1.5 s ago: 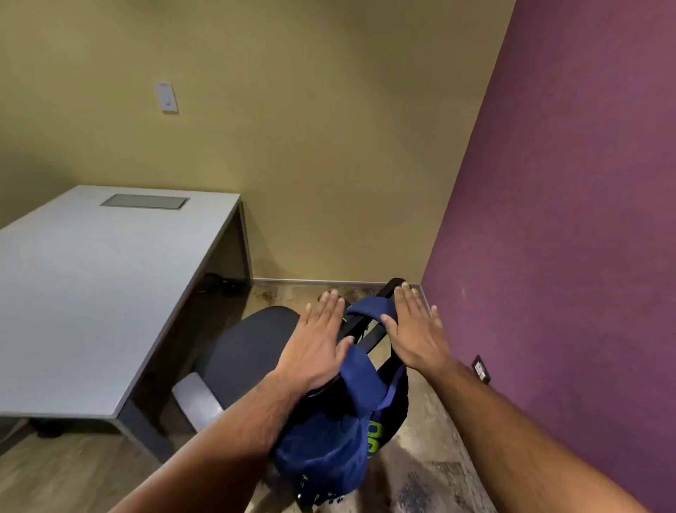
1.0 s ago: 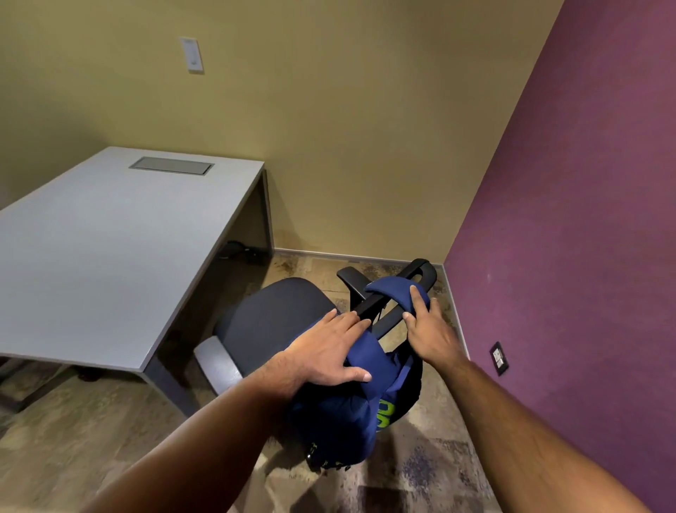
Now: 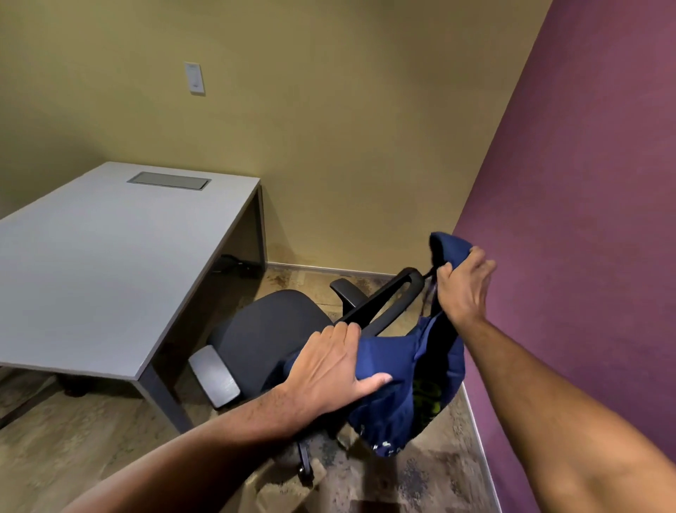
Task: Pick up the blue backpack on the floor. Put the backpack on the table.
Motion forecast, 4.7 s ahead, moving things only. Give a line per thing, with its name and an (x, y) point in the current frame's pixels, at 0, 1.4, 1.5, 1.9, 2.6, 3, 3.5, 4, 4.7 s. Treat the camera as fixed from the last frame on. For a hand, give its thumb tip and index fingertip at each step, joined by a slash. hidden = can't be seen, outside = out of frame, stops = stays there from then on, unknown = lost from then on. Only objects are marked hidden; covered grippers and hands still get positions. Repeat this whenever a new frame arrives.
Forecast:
blue backpack with green lettering: (410, 376) (431, 492) (442, 473) (484, 386) (474, 284) (448, 237) (411, 213) (373, 196) (316, 170)
left hand: (389, 371)/(351, 346) (456, 401)/(457, 399) (462, 390)/(460, 387) (473, 324)/(473, 322) (456, 234)/(462, 233) (431, 199)/(432, 200) (391, 176)/(391, 177) (356, 160)/(355, 161) (290, 130)/(288, 126)
right hand: (449, 267)/(471, 256) (506, 452)/(515, 451) (514, 459)/(514, 429) (546, 347)/(532, 343) (514, 242)/(507, 238) (477, 200)/(471, 198) (428, 171)/(422, 171) (383, 151)/(379, 153) (317, 122)/(314, 121)

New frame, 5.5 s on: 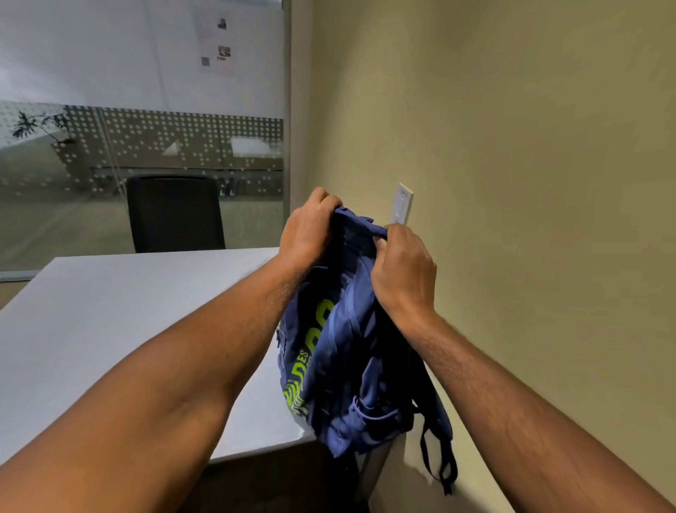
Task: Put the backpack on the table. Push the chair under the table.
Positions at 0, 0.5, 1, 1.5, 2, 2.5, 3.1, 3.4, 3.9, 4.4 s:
blue backpack with green lettering: (349, 344) (341, 307) (350, 329) (349, 316) (341, 302) stops
left hand: (330, 220)/(338, 209) (347, 207)/(359, 197) (368, 231)/(374, 226) (354, 257)/(358, 235) (342, 319)/(337, 286) (333, 433)/(320, 374) outside outside unknown
right hand: (382, 239)/(386, 240) (378, 220)/(380, 224) (390, 255)/(396, 232) (377, 275)/(397, 255) (383, 338)/(406, 306) (391, 448)/(418, 393) outside unknown

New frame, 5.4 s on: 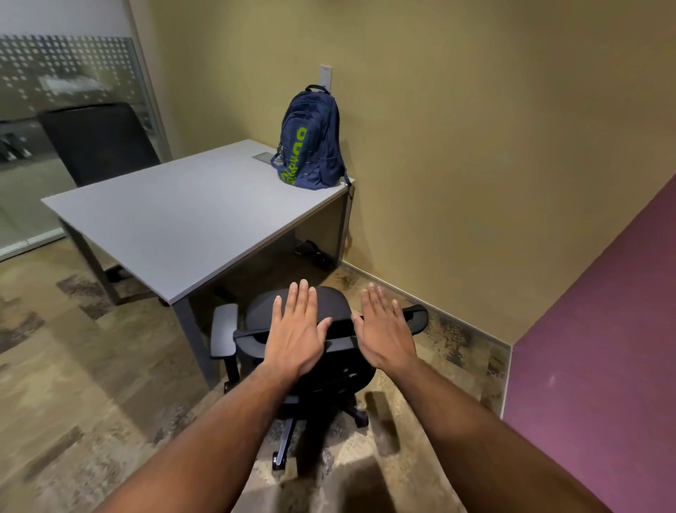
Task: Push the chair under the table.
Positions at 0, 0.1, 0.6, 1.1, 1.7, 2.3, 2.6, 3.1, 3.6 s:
black office chair with armrests: (327, 354) (327, 354) (332, 348) (332, 331) (325, 291) (316, 247) (314, 235) (318, 214) (313, 205)
left hand: (327, 315)/(310, 286) (324, 322)/(305, 292) (326, 322)/(306, 305) (319, 307)/(303, 297) (310, 268)/(298, 267) (298, 228)/(286, 228) (295, 215)/(283, 216) (302, 195)/(288, 198) (299, 186)/(286, 190)
right hand: (356, 312)/(367, 287) (354, 314)/(364, 290) (358, 315)/(368, 294) (355, 300)/(360, 286) (343, 259)/(345, 251) (325, 221)/(326, 216) (320, 206)/(319, 204) (320, 187)/(314, 185) (315, 177)/(308, 175)

